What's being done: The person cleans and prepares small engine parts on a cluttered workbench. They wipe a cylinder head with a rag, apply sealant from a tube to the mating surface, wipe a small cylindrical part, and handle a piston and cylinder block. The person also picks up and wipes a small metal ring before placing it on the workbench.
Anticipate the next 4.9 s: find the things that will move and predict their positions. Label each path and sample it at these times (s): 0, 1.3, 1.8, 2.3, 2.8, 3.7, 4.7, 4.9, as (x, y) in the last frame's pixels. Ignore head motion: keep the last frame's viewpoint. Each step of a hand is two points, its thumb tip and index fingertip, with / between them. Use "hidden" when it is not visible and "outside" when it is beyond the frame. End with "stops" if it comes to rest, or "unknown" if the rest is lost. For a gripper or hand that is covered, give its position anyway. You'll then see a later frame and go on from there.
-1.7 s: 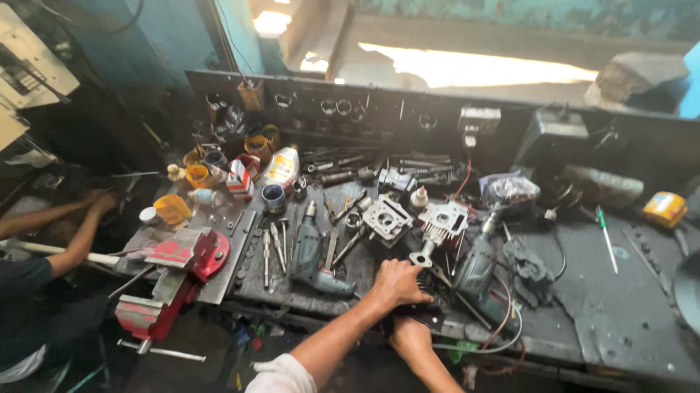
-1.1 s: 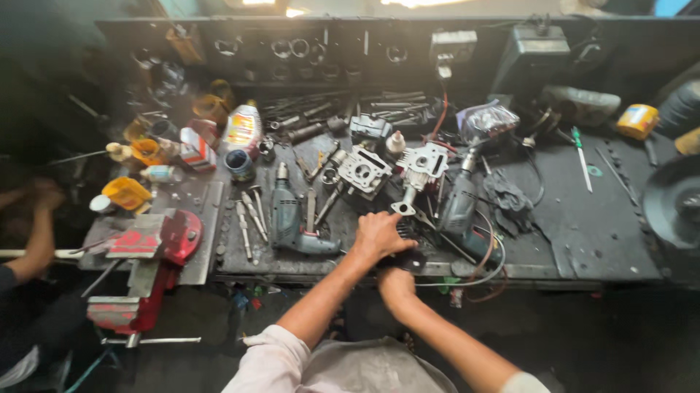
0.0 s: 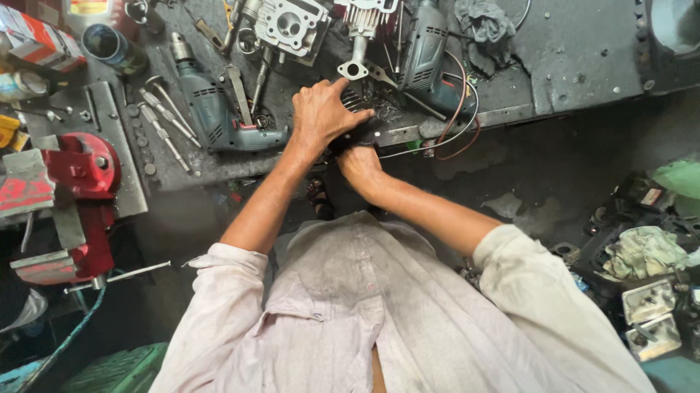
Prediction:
black finned engine cylinder block: (346, 109) (332, 115) (316, 125) (302, 127) (302, 129) (310, 126) (297, 127) (299, 128)
black rag with white dots: (361, 135) (344, 147) (382, 197) (395, 189) (387, 186) (322, 162) (380, 177) (337, 154)
left hand: (370, 113)/(344, 85) (357, 118)/(330, 87) (338, 122)/(311, 92) (326, 117)/(309, 77) (284, 151)/(321, 125) (329, 117)/(322, 98) (318, 108)/(311, 89) (320, 110)/(313, 91)
right hand: (343, 157)/(339, 148) (331, 138)/(321, 131) (387, 190)/(378, 191) (391, 185)/(392, 181) (383, 183)/(380, 178) (316, 167)/(308, 153) (365, 175)/(367, 167) (328, 173)/(329, 168)

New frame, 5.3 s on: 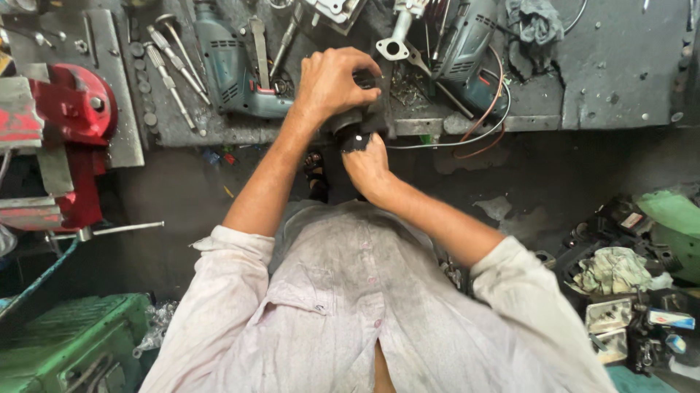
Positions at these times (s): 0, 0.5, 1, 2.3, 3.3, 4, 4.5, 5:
black finned engine cylinder block: (353, 96) (347, 92) (355, 93) (348, 99) (364, 98) (397, 52) outside (160, 5)
black rag with white dots: (355, 139) (355, 128) (359, 128) (352, 133) (487, 175) outside outside outside
left hand: (374, 92)/(372, 71) (371, 81)/(368, 61) (377, 82)/(375, 62) (373, 92)/(370, 71) (385, 117)/(379, 61) (360, 160)/(54, 70) (263, 103)/(5, 17) (190, 92)/(9, 55)
right hand: (347, 162)/(346, 151) (338, 139)/(341, 134) (345, 146)/(349, 135) (332, 154)/(332, 130) (469, 186)/(469, 144) outside outside outside

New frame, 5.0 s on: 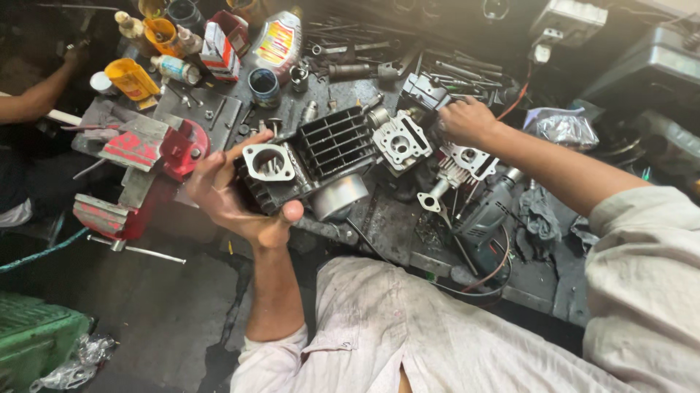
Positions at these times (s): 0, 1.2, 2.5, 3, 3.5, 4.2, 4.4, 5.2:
black finned engine cylinder block: (312, 164) (421, 206) (427, 248) (249, 198) (199, 263) (418, 230) (434, 236) (408, 232)
small squeeze bottle with nozzle: (446, 118) (575, 223) (565, 347) (629, 135) (609, 171) (588, 207) stops
left hand: (303, 212)/(215, 155) (401, 210)/(359, 159) (406, 251)/(364, 196) (275, 281)/(196, 243) (197, 371)/(51, 354) (459, 243)/(446, 182) (462, 253)/(448, 191) (429, 243)/(400, 206)
right hand: (446, 129)/(450, 115) (549, 261)/(618, 136) (546, 377)/(614, 268) (612, 157)/(651, 141) (572, 178)/(570, 171) (385, 283)/(399, 243) (392, 268)/(397, 248) (398, 258)/(400, 236)

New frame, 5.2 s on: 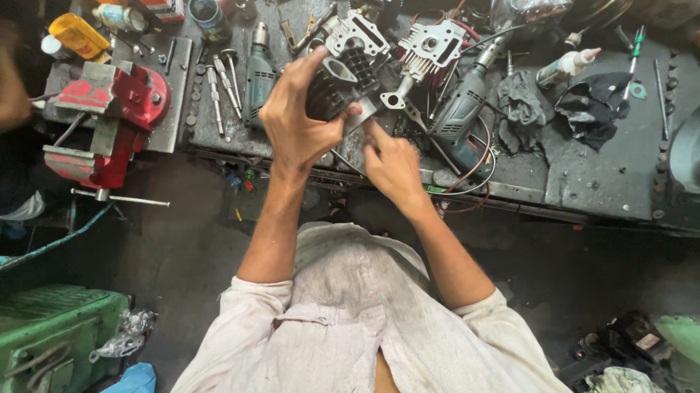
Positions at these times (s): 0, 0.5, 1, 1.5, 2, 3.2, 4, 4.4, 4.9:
black finned engine cylinder block: (337, 90) (300, 85) (270, 84) (262, 86) (260, 89) (281, 186) (271, 197) (278, 199) (298, 177)
left hand: (367, 104)/(315, 52) (307, 121)/(236, 99) (287, 117)/(210, 104) (282, 120)/(199, 104) (280, 120)/(192, 110) (248, 134)/(293, 122) (243, 158)/(281, 153) (249, 169)/(283, 159) (263, 155)/(295, 119)
right hand: (364, 155)/(361, 131) (336, 150)/(319, 120) (307, 161)/(300, 118) (293, 157)/(289, 135) (301, 161)/(293, 134) (330, 217)/(310, 206) (311, 250)/(308, 241) (328, 230)/(327, 220) (379, 165)/(337, 192)

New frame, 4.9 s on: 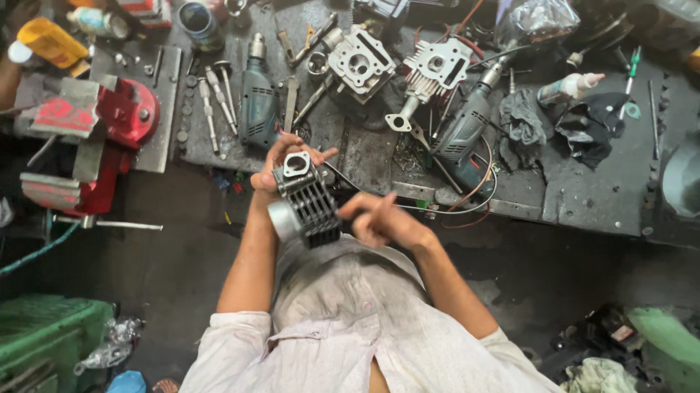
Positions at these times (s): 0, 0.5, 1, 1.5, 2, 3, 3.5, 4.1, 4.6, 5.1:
black finned engine cylinder block: (304, 202) (354, 143) (343, 135) stops
black rag with white dots: (591, 127) (591, 127) (594, 112) (520, 237) (344, 249) (154, 326) (201, 331) (169, 257) (166, 235) (188, 207)
left hand: (269, 183)/(301, 143) (367, 156)/(378, 118) (361, 162)/(371, 124) (373, 193)/(377, 174) (336, 228)/(354, 213) (192, 312)/(165, 295) (194, 307)/(196, 286) (198, 270)/(189, 252) (161, 234)/(175, 211) (184, 227)/(191, 203)
right hand: (388, 192)/(343, 216) (452, 168)/(451, 160) (581, 122)/(589, 111) (515, 242)/(513, 218) (379, 190)/(362, 159) (241, 340)/(202, 290) outside/(116, 387) (174, 304)/(142, 253) (212, 228)/(193, 233) (233, 175)/(231, 168)

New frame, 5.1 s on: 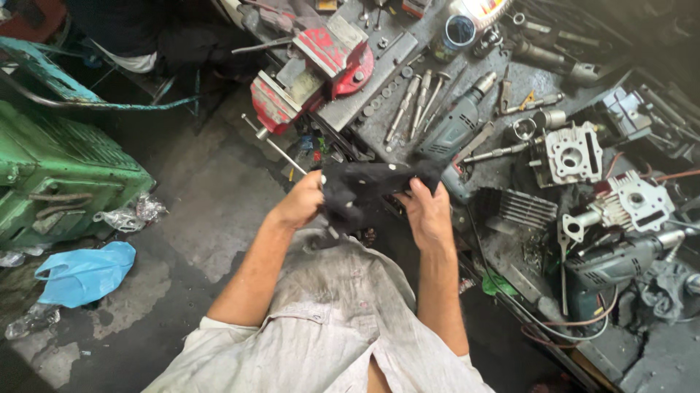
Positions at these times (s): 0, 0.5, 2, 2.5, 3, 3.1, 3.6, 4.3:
black rag with white dots: (366, 191) (348, 95) (389, 102) (405, 114) (457, 243) (468, 257) (467, 278) hidden
small silver piston: outside outside outside (392, 124) (485, 260) (494, 280) (493, 310) (488, 273)
grey piece of sandpaper: hidden outside (389, 92) (407, 163) (487, 267) (492, 293) (485, 314) (486, 286)
left hand: (339, 199)/(355, 182) (380, 165)/(362, 129) outside (378, 139)/(401, 88) (461, 267)/(508, 237) (466, 287)/(517, 250) (459, 300)/(522, 297) (458, 263)/(513, 250)
right hand: (412, 185)/(411, 177) (384, 134)/(372, 115) (419, 116)/(406, 100) (408, 145)/(411, 128) (480, 258)/(477, 241) (491, 281)/(485, 262) (482, 306)/(483, 291) (469, 274)/(484, 270)

